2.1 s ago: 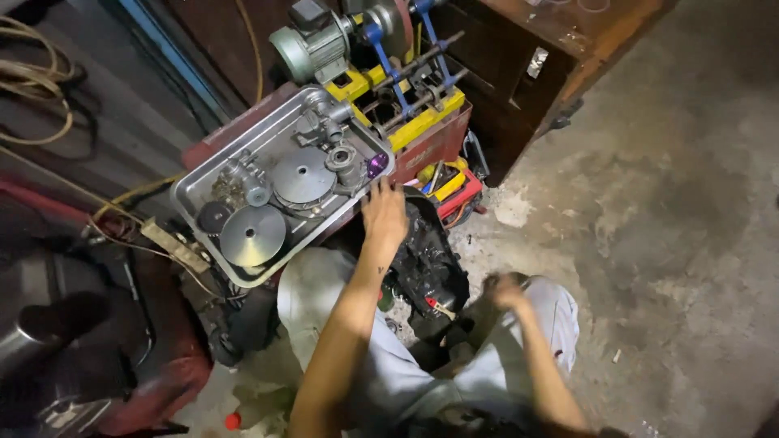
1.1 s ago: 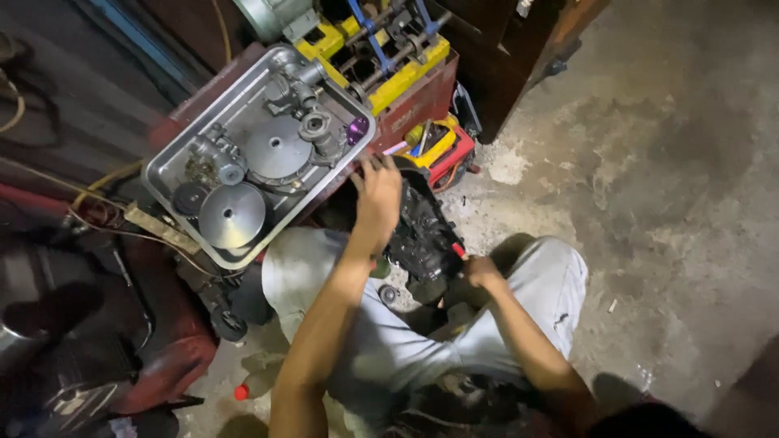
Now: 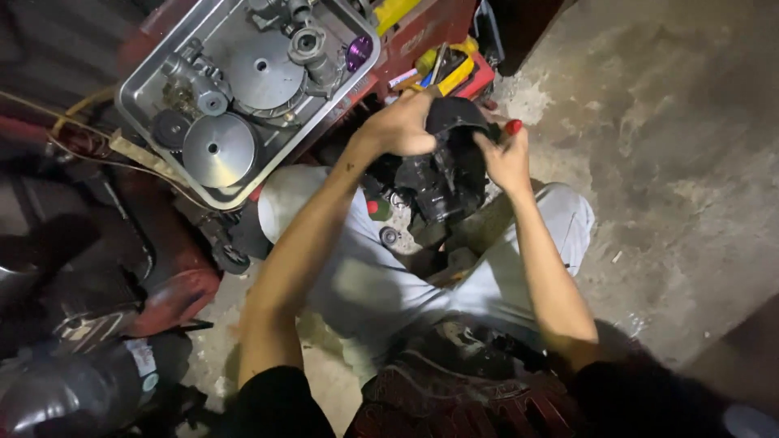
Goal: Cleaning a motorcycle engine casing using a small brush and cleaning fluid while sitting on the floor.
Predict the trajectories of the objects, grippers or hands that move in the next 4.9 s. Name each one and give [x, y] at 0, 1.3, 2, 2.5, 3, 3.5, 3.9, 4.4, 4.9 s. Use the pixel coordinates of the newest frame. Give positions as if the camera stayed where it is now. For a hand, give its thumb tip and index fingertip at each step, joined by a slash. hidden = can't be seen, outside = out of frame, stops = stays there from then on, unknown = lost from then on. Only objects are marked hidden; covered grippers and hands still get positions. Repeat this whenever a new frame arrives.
black engine casing: [448, 161] [452, 124] [448, 129] [454, 128] [458, 134] [451, 131] [450, 129] [450, 134] [449, 139]
small wooden brush with red-tipped handle: [506, 133] [458, 145] [445, 165] [457, 158] [455, 156] [453, 153] [449, 155] [457, 158] [449, 165]
left hand: [426, 144]/[438, 100] [436, 113]/[421, 67] [432, 112]/[429, 70] [441, 112]/[437, 69] [445, 113]/[446, 75] [443, 114]/[443, 76] [442, 116]/[444, 74] [439, 117]/[441, 77] [439, 120]/[440, 79]
right hand: [477, 133]/[493, 128] [425, 148]/[438, 140] [419, 167]/[424, 160] [429, 163]/[438, 154] [424, 155]/[429, 153] [422, 155]/[426, 151] [421, 161]/[426, 155] [418, 156]/[426, 152] [412, 161]/[420, 156]

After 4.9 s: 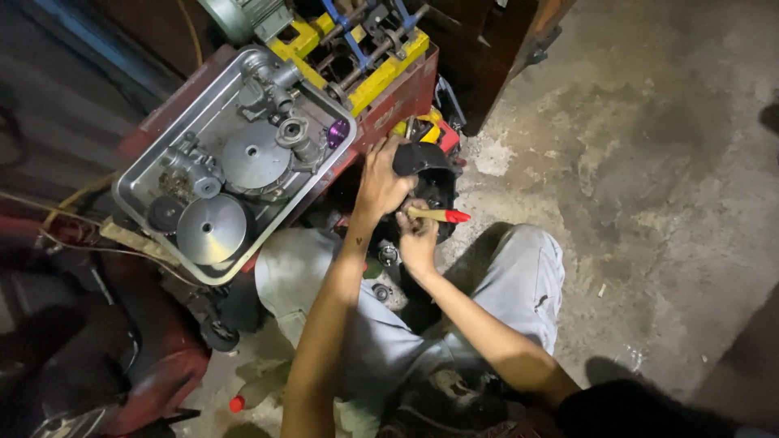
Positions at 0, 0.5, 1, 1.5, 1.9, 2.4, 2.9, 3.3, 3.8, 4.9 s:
small wooden brush with red-tipped handle: [430, 214] [429, 217] [431, 210] [427, 219] [425, 227] [423, 222] [425, 220] [426, 221] [421, 232] [424, 237]
right hand: [396, 214]/[402, 209] [400, 214]/[407, 213] [401, 208]/[405, 207] [400, 213]/[402, 216] [402, 221]/[406, 223] [404, 218]/[405, 219] [399, 216]/[405, 213] [399, 215]/[402, 211] [398, 230]/[398, 223] [402, 232]/[401, 227]

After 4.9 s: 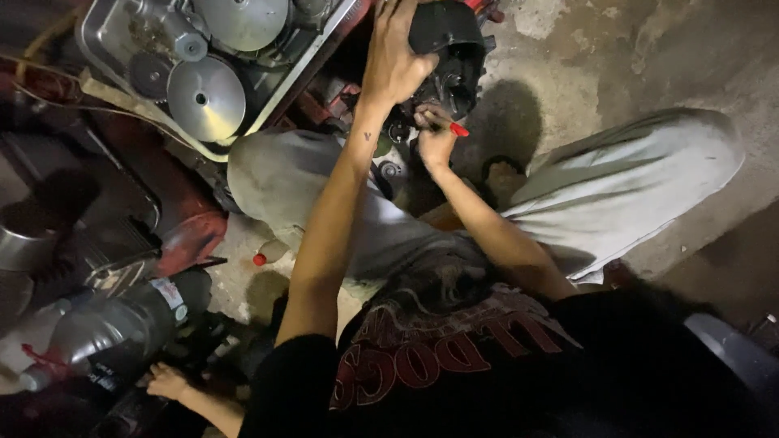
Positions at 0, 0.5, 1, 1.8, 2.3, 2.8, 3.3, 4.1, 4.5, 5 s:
small wooden brush with red-tipped handle: [442, 123] [445, 116] [449, 120] [450, 126] [450, 123] [449, 123] [448, 124] [444, 130] [443, 138] [446, 140]
left hand: [429, 54]/outside [429, 53]/outside [429, 51]/[423, 2] [435, 62]/[434, 8] [435, 63]/[432, 8] [431, 66]/[430, 15] [430, 66]/[429, 12] [430, 69]/[430, 15] [431, 70]/[431, 16] [437, 72]/[436, 18]
right hand: [417, 115]/[417, 109] [416, 111]/[418, 103] [416, 112]/[417, 102] [415, 116]/[419, 111] [412, 113]/[417, 106] [409, 113]/[415, 108] [409, 114]/[414, 110] [408, 119]/[412, 115] [414, 127]/[416, 124] [416, 131]/[422, 126]

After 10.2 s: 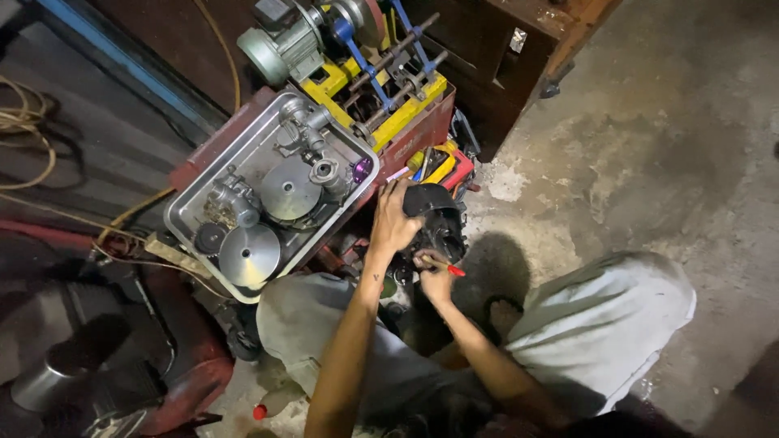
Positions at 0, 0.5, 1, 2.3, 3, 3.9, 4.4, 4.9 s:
black engine casing: [435, 230] [435, 230] [433, 232] [430, 243] [417, 235] [421, 236] stops
small wooden brush with red-tipped handle: [439, 264] [442, 267] [441, 265] [441, 264] [438, 274] [422, 277] [428, 263] [433, 265]
left hand: [423, 219]/[420, 186] [425, 218]/[422, 186] [422, 220]/[418, 186] [419, 220]/[418, 192] [406, 215]/[395, 181] [405, 226]/[402, 192] [409, 227]/[406, 192] [412, 228]/[407, 195]
right hand: [414, 260]/[416, 256] [419, 262]/[422, 258] [419, 261]/[420, 259] [425, 260]/[423, 260] [417, 271]/[415, 267] [401, 263]/[396, 266] [399, 259]/[400, 257] [401, 259]/[403, 256]

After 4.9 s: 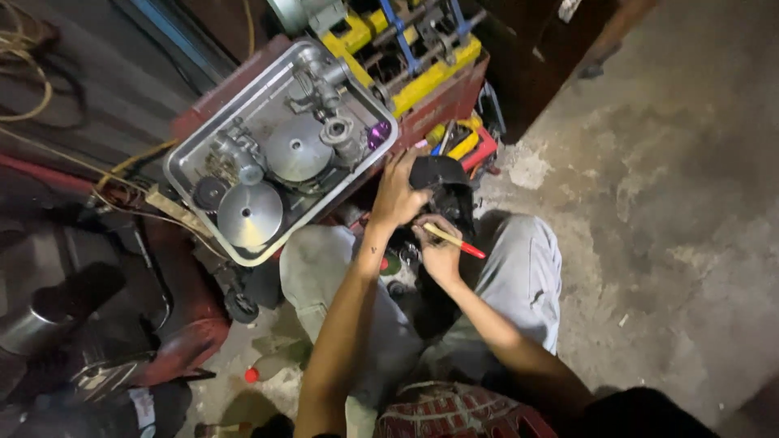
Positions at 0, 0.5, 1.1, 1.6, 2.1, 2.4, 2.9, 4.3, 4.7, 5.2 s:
right hand: [414, 229]/[416, 225] [439, 210]/[439, 199] [436, 227]/[432, 209] [435, 232]/[432, 208] [435, 234]/[435, 214] [438, 237]/[436, 212] [443, 240]/[430, 222] [430, 239]/[425, 234] [432, 244]/[425, 235] [425, 242]/[427, 236]

